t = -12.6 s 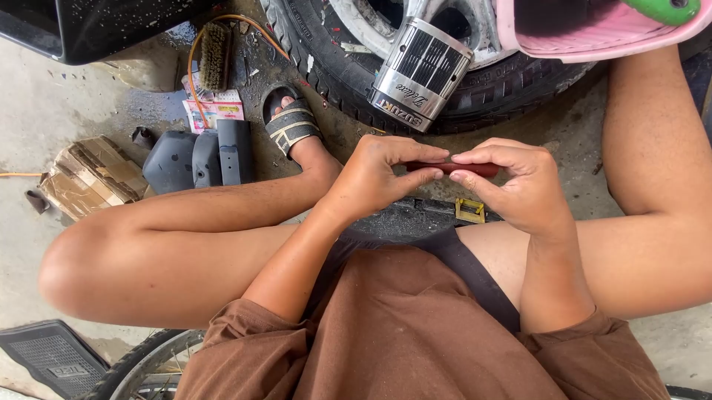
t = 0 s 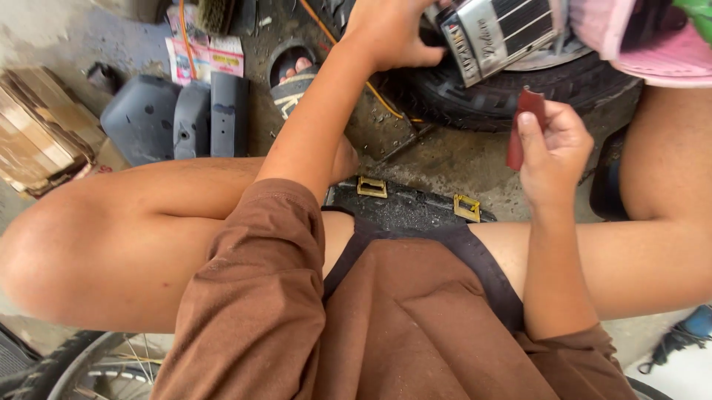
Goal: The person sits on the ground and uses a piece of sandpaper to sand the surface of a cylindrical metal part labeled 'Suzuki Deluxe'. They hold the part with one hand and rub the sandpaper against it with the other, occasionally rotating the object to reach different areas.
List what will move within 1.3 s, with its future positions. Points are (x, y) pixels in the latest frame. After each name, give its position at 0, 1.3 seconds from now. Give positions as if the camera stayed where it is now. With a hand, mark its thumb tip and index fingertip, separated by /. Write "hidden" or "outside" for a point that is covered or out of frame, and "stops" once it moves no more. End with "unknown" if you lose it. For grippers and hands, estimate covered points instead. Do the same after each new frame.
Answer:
folded reddish-brown sandpaper: (525, 124) (501, 131)
right hand: (525, 110)/(528, 104) (497, 129)/(497, 117)

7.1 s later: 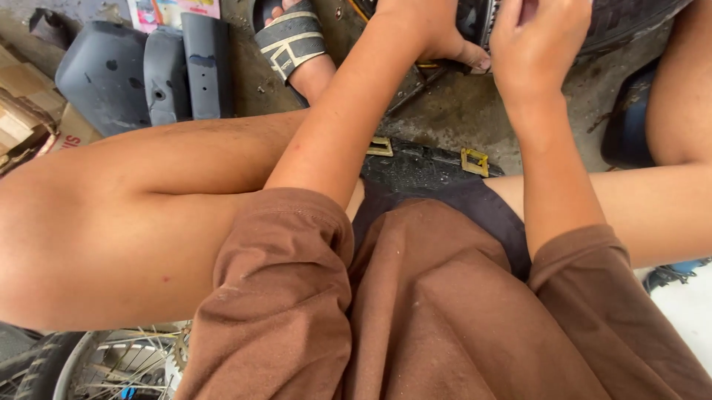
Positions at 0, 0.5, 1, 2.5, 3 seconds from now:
chrome Suzuki Deluxe cylindrical part: hidden hidden hidden (534, 33) (492, 29)
folded reddish-brown sandpaper: (526, 11) (548, 39) (556, 56) (505, 84) (510, 11)
right hand: outside/(525, 3) outside/(578, 4) (566, 39)/(563, 35) (519, 71)/(511, 66) (502, 1)/(516, 16)

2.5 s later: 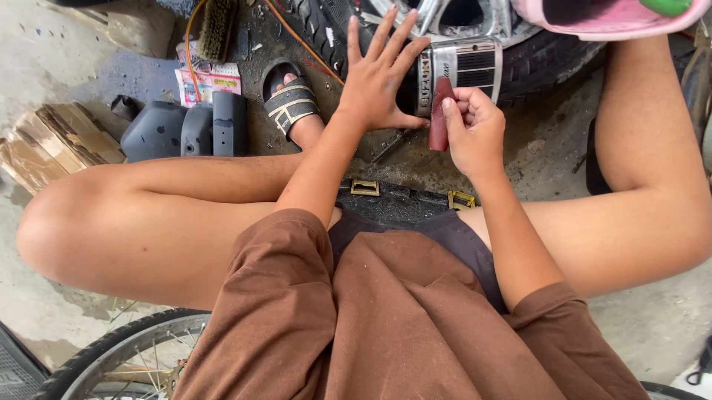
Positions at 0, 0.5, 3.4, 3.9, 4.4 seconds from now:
chrome Suzuki Deluxe cylindrical part: (458, 73) (428, 75) (435, 73) (433, 80) hidden
folded reddish-brown sandpaper: (441, 111) (430, 58) (427, 65) stops
right hand: (448, 100)/(443, 98) (423, 52)/(435, 60) (425, 41)/(439, 57) (422, 47)/(436, 66) (434, 38)/(444, 48)

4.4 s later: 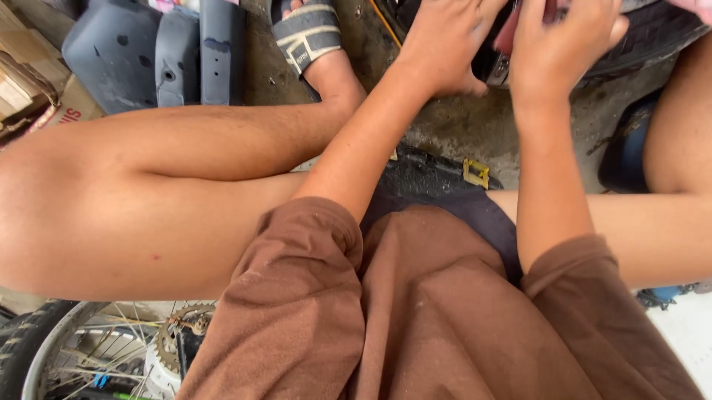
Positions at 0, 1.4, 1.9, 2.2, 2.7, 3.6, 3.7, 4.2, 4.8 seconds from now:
chrome Suzuki Deluxe cylindrical part: hidden (505, 55) (549, 25) (551, 27) (552, 47) (578, 64) (569, 59) (550, 83) (641, 111)
folded reddish-brown sandpaper: (514, 27) (512, 28) (516, 49) (511, 54) (502, 137) (432, 83) (432, 70) (477, 68) hidden
right hand: outside/(552, 11) outside/(550, 25) (528, 16)/(541, 40) (528, 13)/(541, 42) (501, 116)/(513, 125) (589, 79)/(636, 55) (583, 69)/(648, 41) (550, 84)/(620, 41) (644, 117)/(710, 79)

